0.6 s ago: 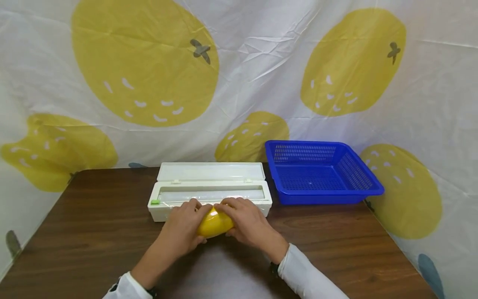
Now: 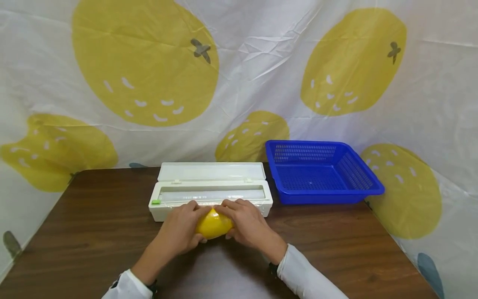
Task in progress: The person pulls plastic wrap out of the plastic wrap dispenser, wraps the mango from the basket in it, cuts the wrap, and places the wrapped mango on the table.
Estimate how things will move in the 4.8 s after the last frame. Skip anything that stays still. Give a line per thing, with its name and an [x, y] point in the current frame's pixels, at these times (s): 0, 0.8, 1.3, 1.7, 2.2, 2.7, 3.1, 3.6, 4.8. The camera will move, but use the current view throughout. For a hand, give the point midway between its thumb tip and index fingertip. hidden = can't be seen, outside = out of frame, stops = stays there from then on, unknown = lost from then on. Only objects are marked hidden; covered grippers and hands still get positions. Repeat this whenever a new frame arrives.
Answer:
yellow mango: [214, 223] [213, 226] [213, 228] [213, 228] [214, 229] [214, 230] stops
clear plastic wrap sheet: [213, 212] [213, 215] [213, 218] [213, 219] [213, 221] [214, 223] [213, 224] [213, 224] [216, 227]
left hand: [208, 219] [208, 221] [208, 222] [208, 223] [209, 224] [210, 223] [211, 221] [211, 220] [212, 231]

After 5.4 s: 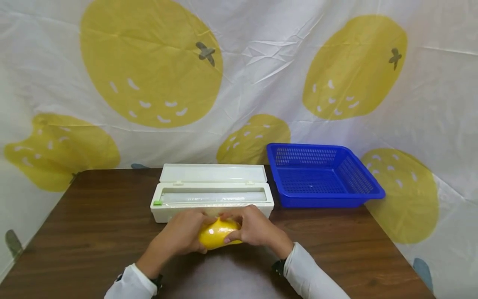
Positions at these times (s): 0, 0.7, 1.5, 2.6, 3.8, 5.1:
left hand: [210, 232] [212, 228] [170, 201] [169, 201] [165, 203] [170, 203]
right hand: [219, 225] [221, 224] [222, 225] [166, 194] [161, 202] [229, 199]

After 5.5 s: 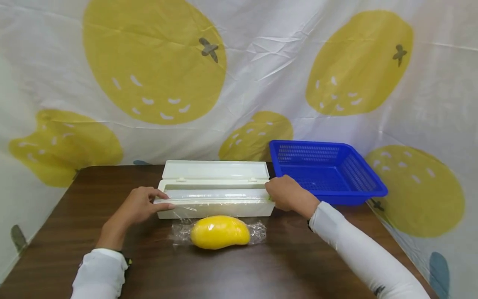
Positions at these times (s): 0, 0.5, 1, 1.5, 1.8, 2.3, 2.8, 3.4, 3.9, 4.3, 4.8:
yellow mango: [220, 233] [220, 233] [219, 230] [219, 229] [219, 229] [218, 230] [219, 231] [225, 230] [235, 220] [239, 215] [230, 215]
clear plastic wrap sheet: [219, 228] [219, 228] [217, 227] [214, 227] [214, 227] [214, 229] [218, 228] [225, 228] [235, 219] [239, 214] [231, 214]
left hand: [173, 200] [173, 200] [174, 199] [175, 195] [175, 197] [184, 205] [214, 226] [213, 224] [224, 212] [228, 208] [231, 210]
right hand: [267, 195] [267, 195] [224, 203] [221, 213] [222, 217] [219, 215] [222, 223] [223, 213] [231, 200] [234, 202] [229, 212]

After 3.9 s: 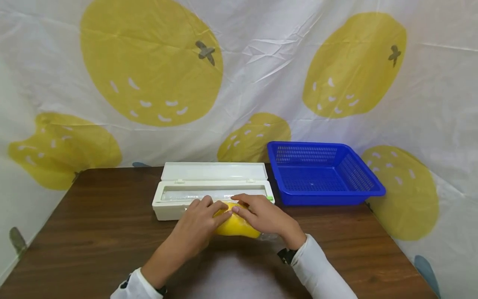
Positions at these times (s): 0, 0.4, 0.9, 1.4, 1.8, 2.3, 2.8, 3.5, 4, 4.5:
yellow mango: [233, 221] [237, 216] [227, 216] [222, 222] [223, 227] [227, 220] [232, 218] [237, 217] [235, 218] [233, 215]
clear plastic wrap sheet: [233, 220] [237, 215] [229, 215] [223, 222] [225, 225] [227, 220] [232, 218] [237, 217] [235, 218] [232, 215]
left hand: [222, 212] [225, 208] [228, 210] [226, 217] [226, 217] [226, 214] [228, 212] [235, 213] [240, 208] [217, 200]
right hand: [228, 200] [231, 203] [226, 212] [219, 218] [213, 207] [228, 196] [236, 193] [243, 188] [240, 191] [248, 185]

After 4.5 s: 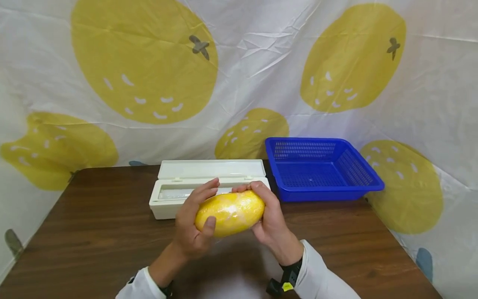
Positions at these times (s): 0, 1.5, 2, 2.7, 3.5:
yellow mango: [230, 213] [210, 207] [206, 207] [214, 214] hidden
clear plastic wrap sheet: [230, 213] [210, 208] [206, 208] [214, 215] hidden
left hand: [214, 198] [187, 179] [185, 178] [191, 212] unknown
right hand: [245, 183] [232, 185] [230, 202] [236, 205] unknown

